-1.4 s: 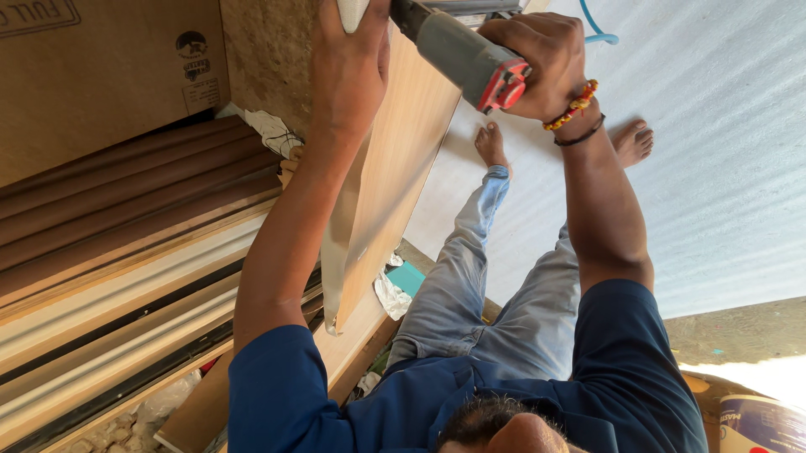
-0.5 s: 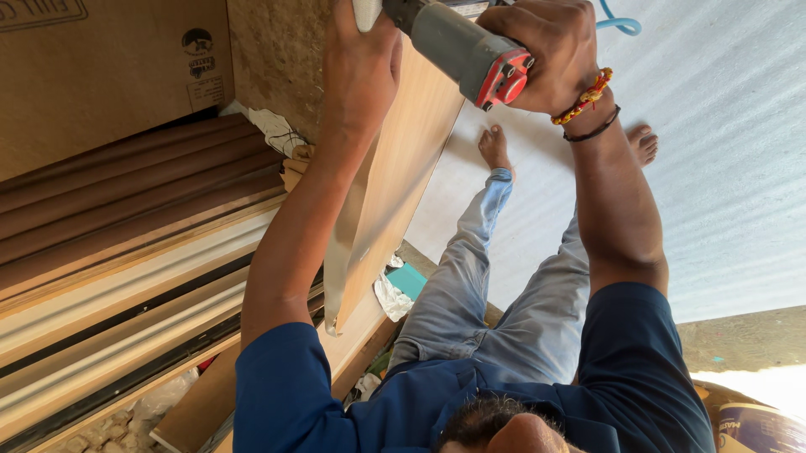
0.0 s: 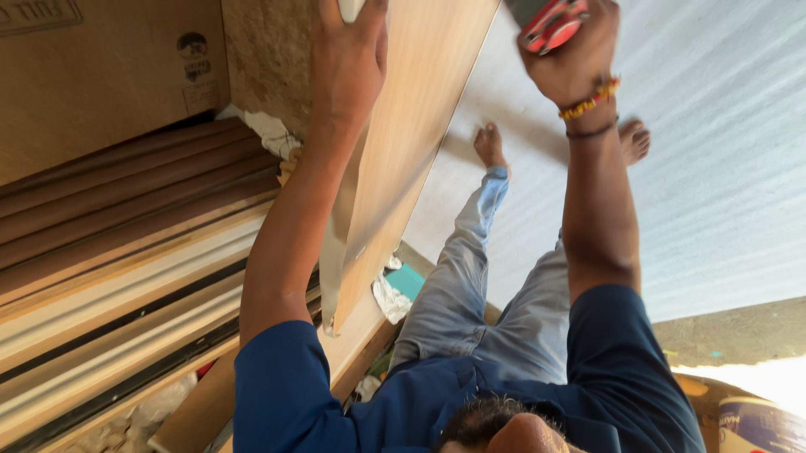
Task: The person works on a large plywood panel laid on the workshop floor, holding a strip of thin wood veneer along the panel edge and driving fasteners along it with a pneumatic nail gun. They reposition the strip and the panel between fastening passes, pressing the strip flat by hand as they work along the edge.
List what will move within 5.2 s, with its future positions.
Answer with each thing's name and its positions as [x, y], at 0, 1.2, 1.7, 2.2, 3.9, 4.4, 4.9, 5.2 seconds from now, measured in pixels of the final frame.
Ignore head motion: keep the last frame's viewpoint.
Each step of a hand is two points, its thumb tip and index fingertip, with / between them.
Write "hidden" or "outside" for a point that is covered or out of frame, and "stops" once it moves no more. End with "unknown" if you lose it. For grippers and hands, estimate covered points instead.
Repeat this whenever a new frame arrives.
grey and red pneumatic nail gun: [548, 19] [572, 29] [543, 17] [531, 14] [424, 40] [419, 78] [490, 77] [508, 69]
large plywood panel with cream covering: [383, 157] [432, 120] [404, 140] [408, 124] [382, 151] [378, 154] [380, 147] [388, 147]
left hand: [377, 23]/outside outside [434, 29]/outside outside [349, 38]/outside [343, 47]/outside [359, 35]/outside [396, 72]/[384, 3]
right hand: [544, 18]/outside [533, 42]/[498, 71] [502, 37]/[487, 38] [494, 32]/[468, 51] [451, 70]/[464, 54] [449, 105]/[445, 65] [469, 84]/[488, 73] [457, 114]/[461, 115]

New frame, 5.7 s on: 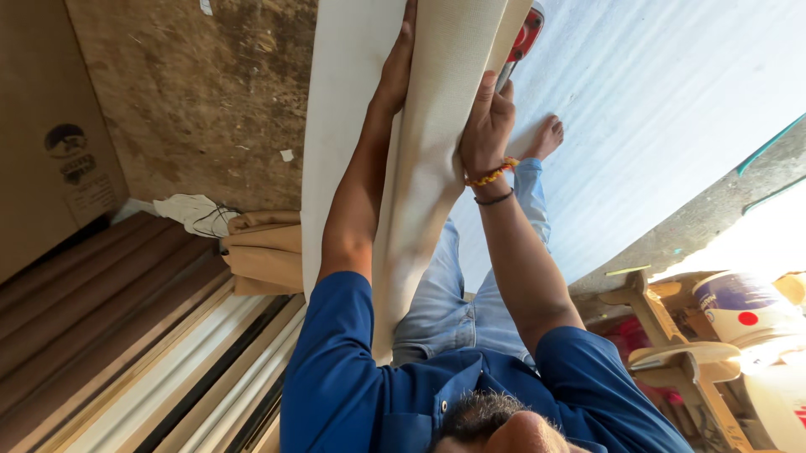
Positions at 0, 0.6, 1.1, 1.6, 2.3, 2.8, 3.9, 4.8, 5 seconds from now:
grey and red pneumatic nail gun: [525, 35] [484, 59] [481, 53] [482, 53] [446, 49] [462, 74] [449, 112] hidden hidden
large plywood panel with cream covering: [418, 151] [411, 193] [407, 165] [411, 190] [403, 200] [416, 162] [404, 180] [403, 172] [394, 186]
left hand: [410, 11]/outside [429, 117]/[426, 50] [399, 48]/outside [436, 112]/[434, 47] [423, 91]/[418, 39] [371, 88]/[367, 39] [355, 94]/[340, 39] [363, 89]/[341, 36] [363, 80]/[326, 30]
right hand: [490, 74]/[457, 91] [467, 77]/[433, 93] [459, 72]/[428, 88] [459, 78]/[430, 95] [420, 71]/[402, 86] [462, 102]/[483, 71] [463, 122]/[462, 87] unknown

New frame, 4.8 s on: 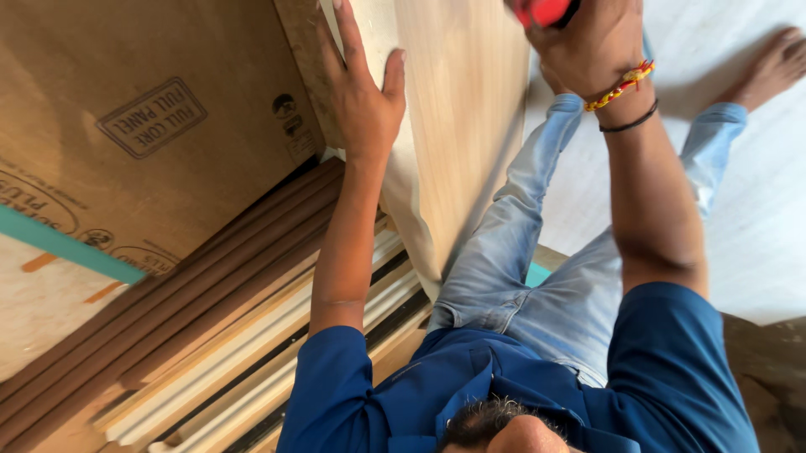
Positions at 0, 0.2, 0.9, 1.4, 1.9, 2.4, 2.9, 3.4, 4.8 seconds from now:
grey and red pneumatic nail gun: hidden hidden outside [530, 22] [533, 17] [535, 18] [533, 6] [504, 19] [433, 89]
large plywood panel with cream covering: [438, 138] [442, 151] [480, 136] [450, 161] [459, 149] [450, 173] [457, 146] [439, 180] [435, 170]
left hand: [402, 51]/[342, 9] [409, 40]/outside outside [422, 73]/[430, 5] unknown

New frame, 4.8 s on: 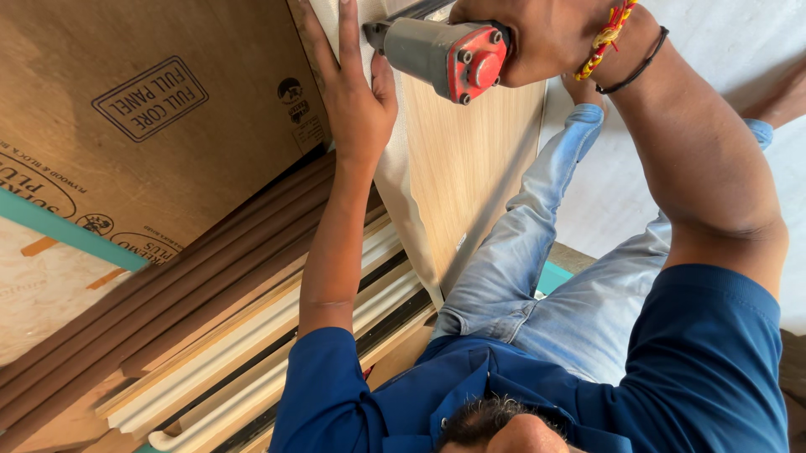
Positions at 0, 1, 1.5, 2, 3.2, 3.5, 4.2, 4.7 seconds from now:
grey and red pneumatic nail gun: [443, 55] [517, 47] [560, 43] [570, 41] [592, 31] [568, 27] [509, 38] [572, 71]
large plywood panel with cream covering: [443, 151] [432, 154] [472, 142] [466, 163] [464, 200] [468, 152] [444, 210] [445, 165]
left hand: [376, 56]/[344, 10] [401, 42]/outside [422, 27]/outside [453, 70]/[481, 7] [508, 132]/[520, 65] [452, 53]/outside [459, 90]/[437, 50] [393, 92]/[357, 62]

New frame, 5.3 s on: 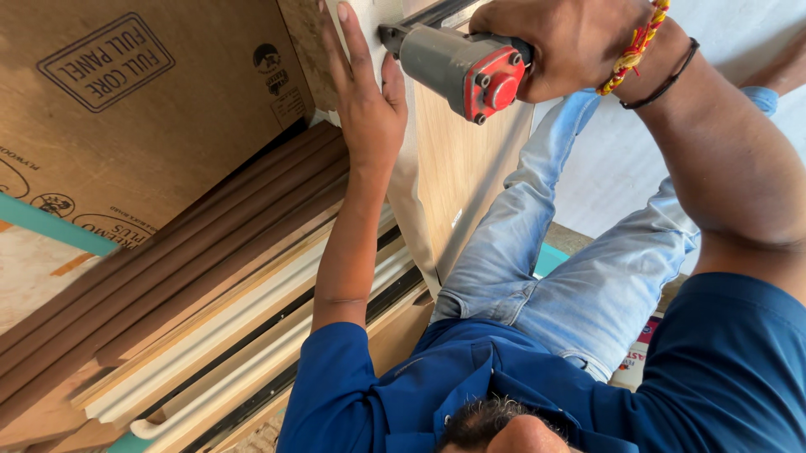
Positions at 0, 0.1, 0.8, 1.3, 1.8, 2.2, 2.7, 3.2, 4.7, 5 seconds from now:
grey and red pneumatic nail gun: [461, 69] [458, 79] [525, 41] [617, 30] [602, 30] [599, 47] [608, 38] [592, 26] [520, 32] [516, 45]
large plywood panel with cream covering: [441, 157] [439, 169] [441, 169] [483, 145] [482, 153] [469, 188] [459, 200] [486, 147] [443, 195] [442, 184]
left hand: [390, 60]/[342, 23] [390, 63]/[341, 25] [418, 40]/outside [436, 0]/outside [465, 33]/outside [482, 108]/[467, 41] [497, 118]/[481, 49] outside [461, 85]/[441, 30] [436, 78]/[410, 37]
right hand: [504, 77]/[473, 29] [503, 80]/[473, 34] [493, 104]/[497, 98] [567, 73]/[554, 93] [561, 63]/[537, 74] [557, 74]/[540, 73] [579, 74]/[539, 83] [550, 57]/[526, 79] [489, 58]/[480, 76] [498, 112]/[504, 94]

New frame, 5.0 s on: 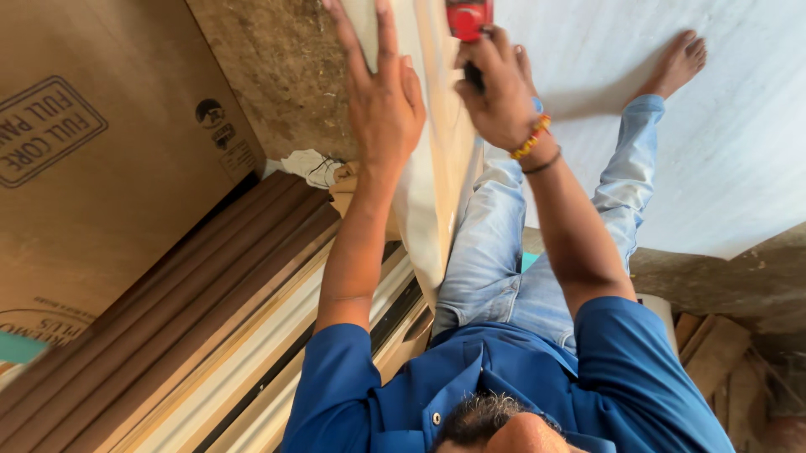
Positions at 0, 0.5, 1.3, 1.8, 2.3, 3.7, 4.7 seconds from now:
grey and red pneumatic nail gun: [469, 21] [515, 74] [462, 75] [446, 101] hidden [505, 39] [513, 7]
large plywood panel with cream covering: [431, 157] [428, 150] [432, 162] [427, 178] [430, 156] [434, 190] [434, 128]
left hand: [404, 57]/[379, 7] [368, 62]/[328, 27] [374, 72]/[321, 33] [375, 78]/[323, 35] [418, 67]/[348, 16] [429, 119]/[425, 55] [425, 36]/outside
right hand: [464, 89]/[467, 69] [536, 75]/[549, 29] [494, 78]/[471, 37] [480, 94]/[455, 64] unknown

